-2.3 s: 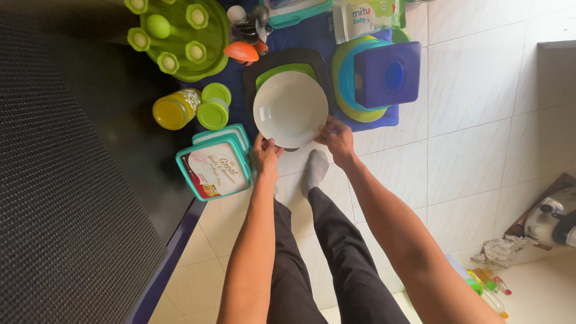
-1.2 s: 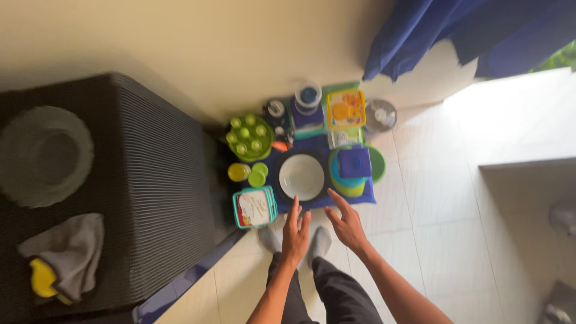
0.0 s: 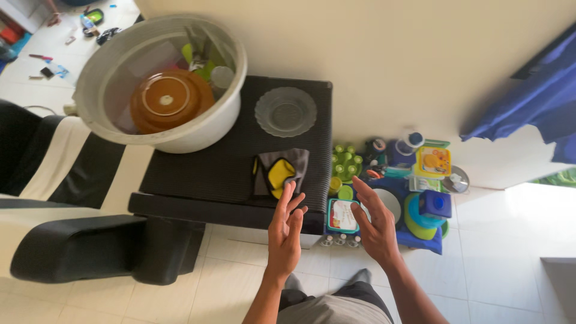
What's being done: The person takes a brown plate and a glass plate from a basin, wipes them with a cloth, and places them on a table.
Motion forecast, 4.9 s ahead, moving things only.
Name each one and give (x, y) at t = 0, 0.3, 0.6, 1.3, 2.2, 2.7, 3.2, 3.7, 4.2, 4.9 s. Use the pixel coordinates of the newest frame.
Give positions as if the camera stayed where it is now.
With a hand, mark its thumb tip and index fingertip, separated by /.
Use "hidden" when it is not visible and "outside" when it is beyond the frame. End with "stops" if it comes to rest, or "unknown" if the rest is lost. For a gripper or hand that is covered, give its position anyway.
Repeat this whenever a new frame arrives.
brown ceramic plate: (170, 101) (170, 101) (170, 101) (170, 101) (184, 106) (178, 102) (166, 65) (248, 97) (257, 124) (256, 129)
gray and yellow cloth: (281, 173) (281, 173) (281, 173) (281, 173) (281, 173) (281, 173) (281, 173) (281, 173) (281, 173) (283, 200)
left hand: (298, 211)/(290, 184) (263, 204)/(255, 179) (248, 188)/(238, 165) (120, 115)/(112, 102) (161, 90)/(149, 82) (153, 87)/(149, 72) (138, 82)/(106, 47) (200, 132)/(153, 88) (193, 125)/(224, 118) (195, 132)/(222, 122)
right hand: (354, 206)/(356, 181) (315, 194)/(315, 170) (301, 177)/(299, 154) (206, 112)/(204, 92) (177, 92)/(192, 72) (178, 93)/(192, 71) (197, 57)/(204, 54) (267, 105)/(269, 76) (305, 126)/(295, 114) (300, 170)/(301, 157)

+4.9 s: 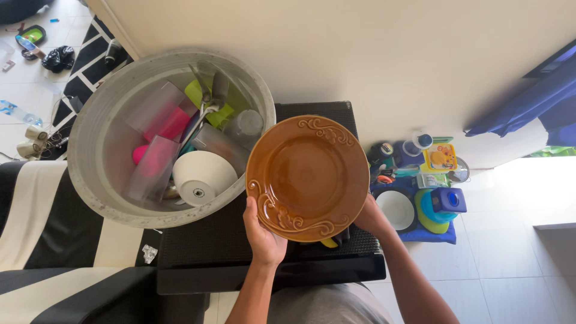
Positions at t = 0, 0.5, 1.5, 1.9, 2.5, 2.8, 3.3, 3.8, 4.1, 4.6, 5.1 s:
brown ceramic plate: (308, 178) (305, 180) (327, 204) (327, 204) (332, 206) (324, 202) (324, 199) (326, 205) (320, 199) (322, 203) (326, 209)
gray and yellow cloth: (334, 240) (391, 172) (331, 190) (354, 206) (343, 193) (355, 188) (328, 218) (333, 187) (343, 190) (326, 222) (314, 201)
left hand: (248, 199)/(273, 179) (247, 200)/(269, 179) (277, 215)/(297, 195) (279, 214)/(296, 195) (279, 215)/(303, 203) (276, 214)/(295, 196) (271, 214)/(295, 200) (276, 214)/(298, 198) (270, 213)/(286, 191) (274, 216)/(293, 201) (276, 220)/(298, 197)
right hand: (341, 202)/(339, 187) (415, 177)/(411, 158) (316, 226)/(311, 195) (335, 242)/(332, 213) (320, 230)/(323, 192) (335, 222)/(339, 190) (307, 258)/(311, 225) (306, 233)/(317, 187) (319, 231)/(334, 189) (307, 266)/(310, 224) (294, 259)/(293, 211)

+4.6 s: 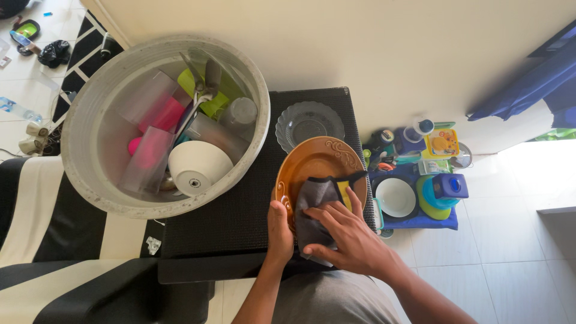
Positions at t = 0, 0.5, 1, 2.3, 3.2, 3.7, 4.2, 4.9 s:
brown ceramic plate: (321, 191) (325, 196) (327, 203) (312, 193) (305, 177) (301, 177) (299, 177) (300, 182)
gray and yellow cloth: (324, 209) (312, 186) (337, 157) (305, 175) (299, 194) (333, 171) (312, 195) (327, 189)
left hand: (273, 203)/(293, 189) (274, 207)/(297, 184) (283, 208)/(300, 183) (263, 205)/(284, 181) (258, 205)/(277, 183) (263, 204)/(269, 176) (262, 206)/(271, 178) (251, 208)/(268, 185)
right hand: (305, 252)/(309, 211) (293, 246)/(291, 198) (309, 192)/(330, 152) (294, 216)/(286, 178) (301, 247)/(282, 208) (336, 211)/(323, 177) (311, 241)/(295, 203) (324, 232)/(310, 199)

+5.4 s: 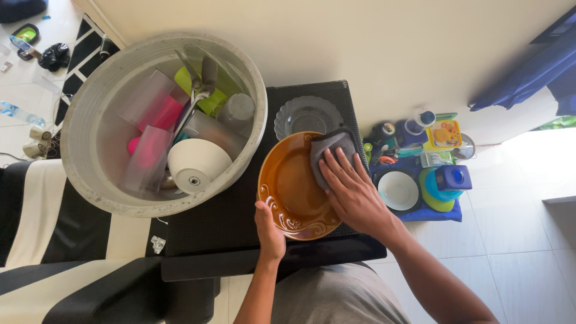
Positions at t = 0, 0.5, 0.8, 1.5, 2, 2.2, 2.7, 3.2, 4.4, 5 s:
brown ceramic plate: (304, 185) (309, 187) (303, 181) (318, 188) (318, 182) (306, 179) (308, 184) (335, 187) (313, 182) (304, 181)
gray and yellow cloth: (334, 157) (333, 145) (340, 171) (346, 154) (303, 183) (311, 196) (327, 192) (389, 206) (351, 187) (321, 172)
left hand: (257, 204)/(279, 185) (259, 203)/(280, 184) (256, 201)/(273, 177) (270, 201)/(289, 180) (262, 203)/(288, 184) (253, 201)/(276, 184) (251, 201)/(279, 181) (284, 198)/(288, 187) (272, 193)/(289, 180) (255, 179)/(284, 174)
right hand: (329, 191)/(322, 159) (332, 182)/(324, 149) (336, 207)/(330, 176) (339, 189)/(335, 156) (301, 233)/(284, 200) (315, 248)/(291, 214) (331, 233)/(311, 208) (369, 209)/(369, 194) (362, 213)/(354, 191) (314, 201)/(309, 169)

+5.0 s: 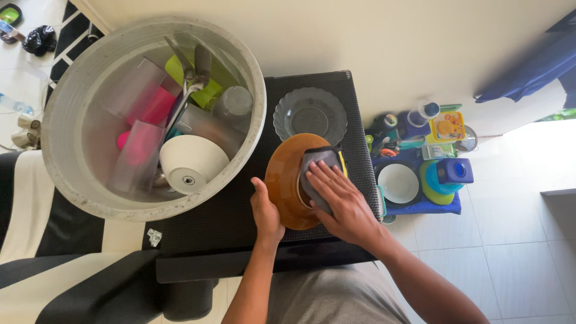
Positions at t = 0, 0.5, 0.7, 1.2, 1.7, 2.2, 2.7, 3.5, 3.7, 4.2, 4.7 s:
gray and yellow cloth: (322, 175) (340, 188) (339, 196) (321, 183) (331, 191) (324, 168) (348, 188) (311, 179) (312, 169) (338, 178) (345, 203)
left hand: (253, 180)/(283, 173) (252, 177)/(280, 173) (252, 177)/(280, 173) (255, 175)/(286, 172) (254, 174)/(284, 171) (256, 174)/(287, 172) (255, 175)/(284, 173) (262, 181)/(292, 182) (264, 180)/(294, 176) (262, 177)/(290, 177) (257, 180)/(283, 174)
right hand: (315, 204)/(309, 172) (330, 217)/(327, 186) (325, 229)/(321, 197) (311, 216)/(309, 179) (319, 226)/(317, 188) (316, 205)/(314, 167) (332, 224)/(332, 190) (302, 228)/(288, 192) (304, 206)/(296, 171) (331, 198)/(335, 161) (328, 237)/(332, 200)

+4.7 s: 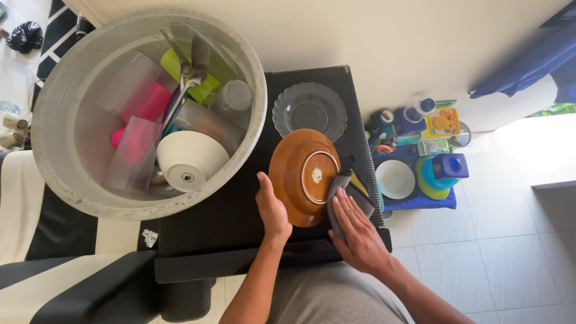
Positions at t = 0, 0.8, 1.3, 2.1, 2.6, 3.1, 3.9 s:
brown ceramic plate: (305, 177) (316, 177) (314, 177) (317, 174) (312, 177) stops
gray and yellow cloth: (348, 198) (319, 169) (343, 173) (305, 171) (339, 165) (336, 161) (339, 167)
left hand: (259, 177)/(284, 170) (276, 174)/(301, 174) (275, 174)/(302, 180) (254, 186)/(290, 168) (260, 184)/(301, 173) (259, 181)/(302, 173) (257, 185)/(297, 175)
right hand: (332, 233)/(336, 196) (308, 214)/(299, 177) (341, 169)/(347, 142) (284, 225)/(276, 186) (342, 155)/(340, 129) (322, 173)/(329, 141) (342, 159)/(341, 132)

